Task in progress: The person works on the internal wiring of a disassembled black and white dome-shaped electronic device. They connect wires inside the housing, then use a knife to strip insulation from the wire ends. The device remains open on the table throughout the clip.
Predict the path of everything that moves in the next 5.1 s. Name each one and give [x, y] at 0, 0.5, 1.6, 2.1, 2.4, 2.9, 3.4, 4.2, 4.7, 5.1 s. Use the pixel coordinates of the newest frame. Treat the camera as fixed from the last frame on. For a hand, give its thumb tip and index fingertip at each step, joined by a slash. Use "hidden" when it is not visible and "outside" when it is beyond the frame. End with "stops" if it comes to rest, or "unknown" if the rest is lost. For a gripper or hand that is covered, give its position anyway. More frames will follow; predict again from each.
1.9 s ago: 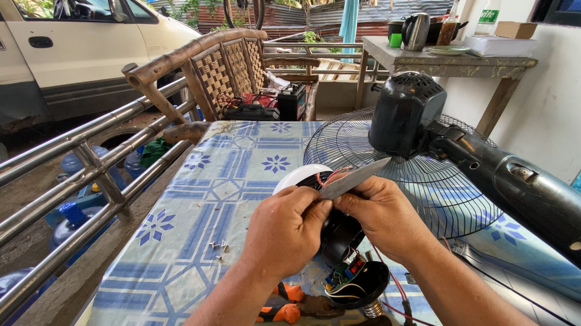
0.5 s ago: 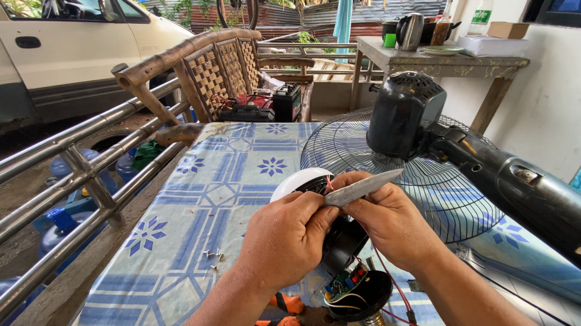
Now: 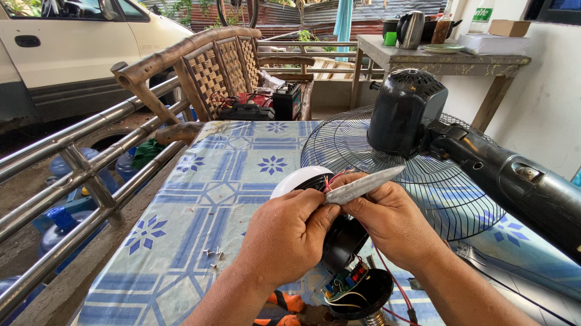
steel kitchen knife: [351, 190] [345, 185] [346, 193] [339, 192] [292, 166] [351, 190] [349, 185] [342, 184] [336, 184] [328, 163]
left hand: [336, 210]/[324, 219] [324, 196]/[313, 210] [330, 210]/[313, 224] [319, 212]/[311, 221] [292, 188]/[287, 198] [331, 211]/[327, 203] [330, 206]/[327, 200] [325, 204]/[317, 210] [319, 202]/[309, 210] [320, 190]/[319, 192]
right hand: [343, 195]/[330, 194] [344, 196]/[332, 191] [340, 200]/[331, 197] [342, 198]/[330, 195] [342, 196]/[332, 192] [345, 189]/[336, 184] stops

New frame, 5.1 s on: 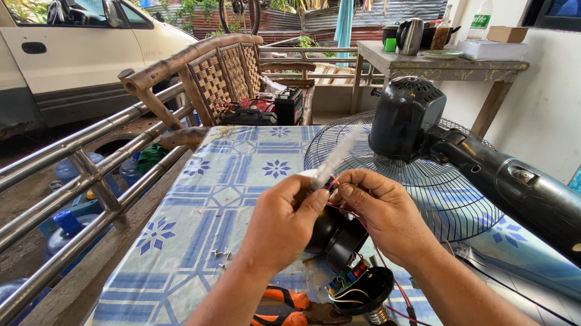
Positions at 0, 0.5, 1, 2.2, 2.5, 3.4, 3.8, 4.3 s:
steel kitchen knife: [330, 166] [304, 153] [299, 154] [291, 155] [303, 160] stops
thin red and black wires: [345, 208] [338, 203] [334, 206] [340, 209] [337, 208] stops
left hand: [322, 192]/[321, 194] [322, 185]/[325, 189] [317, 188]/[320, 193] [304, 188]/[306, 195] [322, 192]/[326, 196] [320, 194]/[323, 196] [320, 188]/[324, 193] [320, 193]/[324, 199]
right hand: [344, 187]/[335, 186] [338, 194]/[330, 191] [336, 197]/[329, 192] [340, 191]/[331, 190] [339, 195]/[328, 190] [336, 197]/[328, 196] stops

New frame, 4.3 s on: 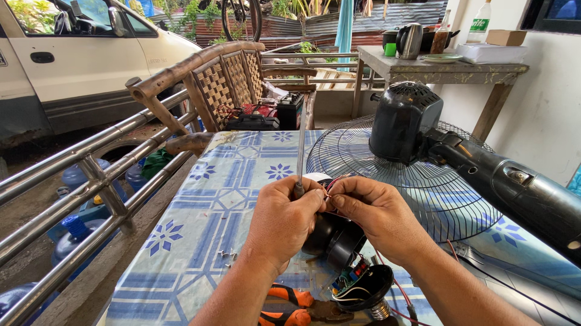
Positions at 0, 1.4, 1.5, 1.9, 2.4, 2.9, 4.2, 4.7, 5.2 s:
steel kitchen knife: [300, 163] [301, 164] [306, 163] [299, 164] [346, 186] [349, 188] [351, 189] [349, 189] [288, 158]
thin red and black wires: [334, 206] [335, 207] [335, 206] [337, 211] [348, 213] [351, 216] [353, 215] [353, 215] [345, 210]
left hand: [320, 194]/[324, 200] [321, 192]/[323, 196] [320, 194]/[323, 199] [316, 190]/[317, 196] [328, 213]/[326, 202] [328, 217]/[326, 201] [330, 214]/[329, 197] [326, 215]/[325, 200] [287, 187]/[288, 183]

